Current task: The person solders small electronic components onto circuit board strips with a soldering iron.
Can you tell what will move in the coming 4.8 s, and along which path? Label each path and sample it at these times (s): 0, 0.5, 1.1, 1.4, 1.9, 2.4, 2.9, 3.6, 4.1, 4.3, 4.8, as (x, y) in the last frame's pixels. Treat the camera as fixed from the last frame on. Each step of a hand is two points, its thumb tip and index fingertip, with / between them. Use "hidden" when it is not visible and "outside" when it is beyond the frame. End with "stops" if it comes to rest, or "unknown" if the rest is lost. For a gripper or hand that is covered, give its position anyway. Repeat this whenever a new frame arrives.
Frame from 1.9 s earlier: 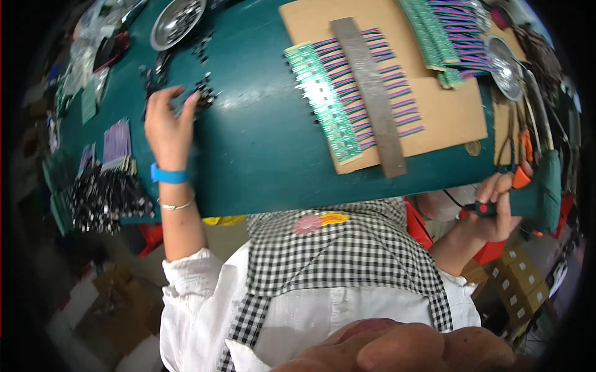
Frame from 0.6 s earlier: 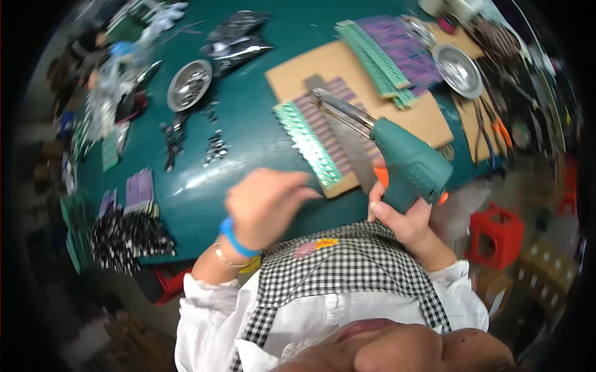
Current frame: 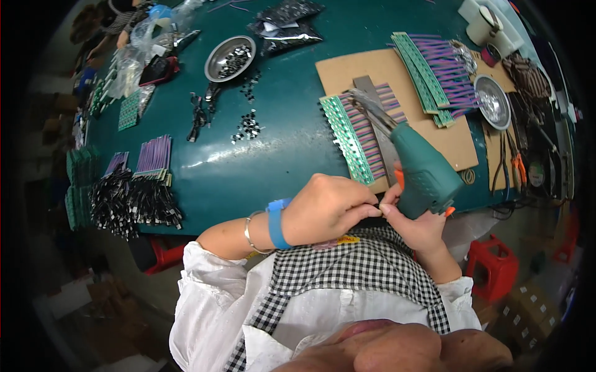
green soldering gun: (417, 156) (446, 174) (450, 202) (447, 204) (442, 203) (446, 204) (447, 201) (452, 201) (526, 182) (527, 159) (522, 178)
small black electronic component: (379, 206) (349, 176) (346, 167) (347, 166) (348, 166) (350, 167) (350, 166) (349, 166) (344, 167) (341, 167) hidden
left hand: (374, 213)/(374, 203) (344, 179)/(346, 182) (343, 164)/(342, 173) (345, 165)/(344, 173) (345, 165)/(345, 172) (345, 165)/(346, 172) (345, 165)/(345, 172) (344, 165)/(344, 172) (342, 164)/(342, 171) (339, 164)/(338, 171) (294, 148)/(294, 144)
right hand: (385, 208)/(399, 165) (409, 219)/(421, 177) (427, 241)/(434, 207) (422, 247)/(427, 213) (418, 243)/(425, 221) (423, 247)/(428, 218) (421, 244)/(426, 214) (428, 243)/(428, 214) (498, 217)/(502, 176) (503, 175)/(509, 158) (491, 201)/(499, 173)

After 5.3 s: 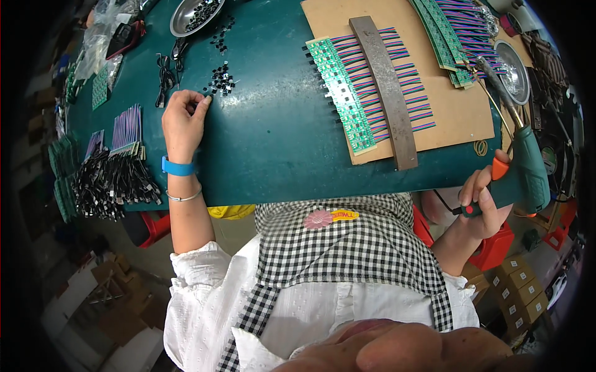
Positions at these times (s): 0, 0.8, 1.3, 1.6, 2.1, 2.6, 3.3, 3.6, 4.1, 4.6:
green soldering gun: (530, 158) (491, 145) (485, 140) (425, 109) (442, 124) (447, 139) (469, 181) (465, 182) (460, 180) (460, 185)
small black electronic component: (208, 95) (262, 90) (299, 117) (374, 180) (384, 190) (367, 163) (345, 132) stops
left hand: (207, 100)/(200, 99) (256, 92)/(258, 84) (293, 121)/(293, 112) (356, 177)/(365, 176) (373, 195)/(373, 183) (342, 163)/(343, 165) (341, 131)/(339, 139) unknown
right hand: (488, 190)/(499, 144) (447, 199)/(456, 143) (437, 196)/(446, 139) (387, 179)/(395, 119) (393, 183)/(415, 129) (402, 191)/(415, 147) (438, 225)/(443, 184) (435, 227)/(441, 189) (432, 222)/(437, 195) (430, 225)/(438, 194)

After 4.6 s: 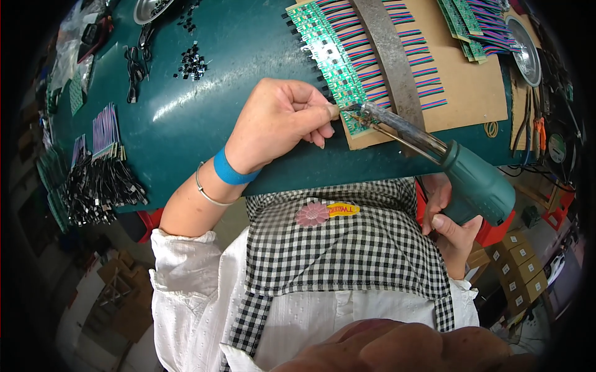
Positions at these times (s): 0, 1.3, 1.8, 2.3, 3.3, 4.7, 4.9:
green soldering gun: (470, 171) (560, 121) (561, 150) (467, 116) (481, 158) (472, 182) (470, 181)
small black electronic component: hidden (178, 69) (187, 72) (231, 81) (339, 118) stops
left hand: (334, 108)/(334, 119) (181, 74)/(180, 67) (185, 74)/(180, 72) (393, 200)/(411, 190) (335, 118)/(331, 130) stops
right hand: (436, 216)/(445, 179) (534, 120)/(536, 107) (523, 164)/(530, 131) (400, 171)/(430, 122) (434, 203)/(452, 154) (438, 224)/(443, 181) (437, 222)/(442, 181)

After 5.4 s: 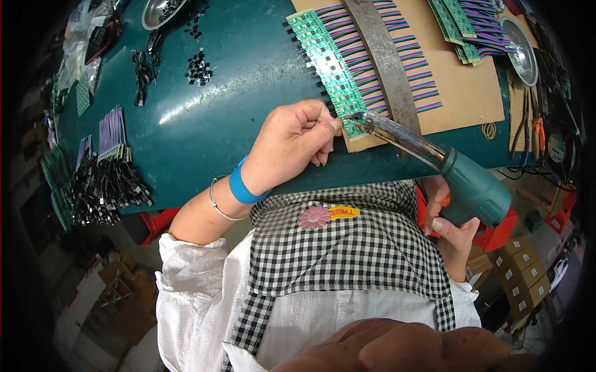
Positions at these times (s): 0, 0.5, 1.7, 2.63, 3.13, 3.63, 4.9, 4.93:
green soldering gun: (468, 178) (467, 179) (476, 146) (447, 142) (493, 152) (482, 140) (434, 115) (430, 118)
small black electronic component: (342, 122) (342, 121) (321, 109) hidden hidden hidden hidden hidden
small black electronic component: hidden hidden hidden hidden (192, 74) (197, 72) (383, 185) (380, 185)
left hand: (338, 122)/(331, 138) (338, 123)/(337, 134) (319, 107)/(316, 121) (338, 122)/(338, 128) (188, 77)/(187, 73) (193, 72)/(187, 74) (374, 186)/(373, 172) (373, 190)/(369, 177)
right hand: (435, 220)/(441, 187) (434, 220)/(439, 185) (420, 182)/(439, 124) (408, 152)/(427, 130) (441, 159)/(473, 129) (435, 165)/(465, 130) (388, 174)/(409, 122) (388, 177)/(408, 126)

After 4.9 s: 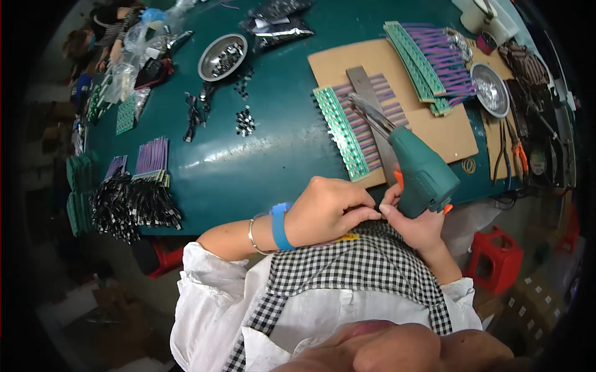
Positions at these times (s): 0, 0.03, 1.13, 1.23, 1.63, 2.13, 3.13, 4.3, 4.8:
green soldering gun: (415, 158) (413, 161) (460, 198) (461, 201) (461, 203) (454, 212) (448, 216) (452, 217) (456, 211)
small black electronic component: (380, 212) (378, 213) (350, 179) stops
left hand: (374, 213)/(372, 203) (373, 217)/(370, 207) (346, 178)/(345, 183) stops
right hand: (385, 207)/(398, 166) (385, 210)/(397, 169) (433, 237)/(435, 198) (433, 240)/(435, 201) (434, 244)/(434, 204) (431, 250)/(430, 216) (428, 248)/(428, 226) (429, 252)/(431, 225) (435, 249)/(430, 217)

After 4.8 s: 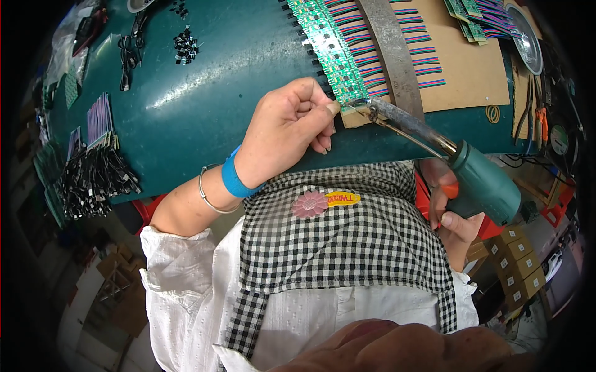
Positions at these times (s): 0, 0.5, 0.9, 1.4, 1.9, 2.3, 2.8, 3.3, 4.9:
green soldering gun: (479, 173) (471, 179) (494, 171) (557, 116) (507, 168) (477, 168) (473, 169) (478, 169) (473, 157)
small black electronic component: (340, 106) (337, 104) (334, 103) (320, 107) (325, 106) (334, 106) (334, 107) (335, 104) (326, 102)
right hand: (447, 218)/(444, 171) (441, 218)/(444, 174) (463, 217)/(461, 164) (530, 128)/(537, 109) (471, 211)/(474, 158) (445, 214)/(447, 171) (442, 215)/(447, 169) (446, 216)/(446, 172) (444, 207)/(438, 161)

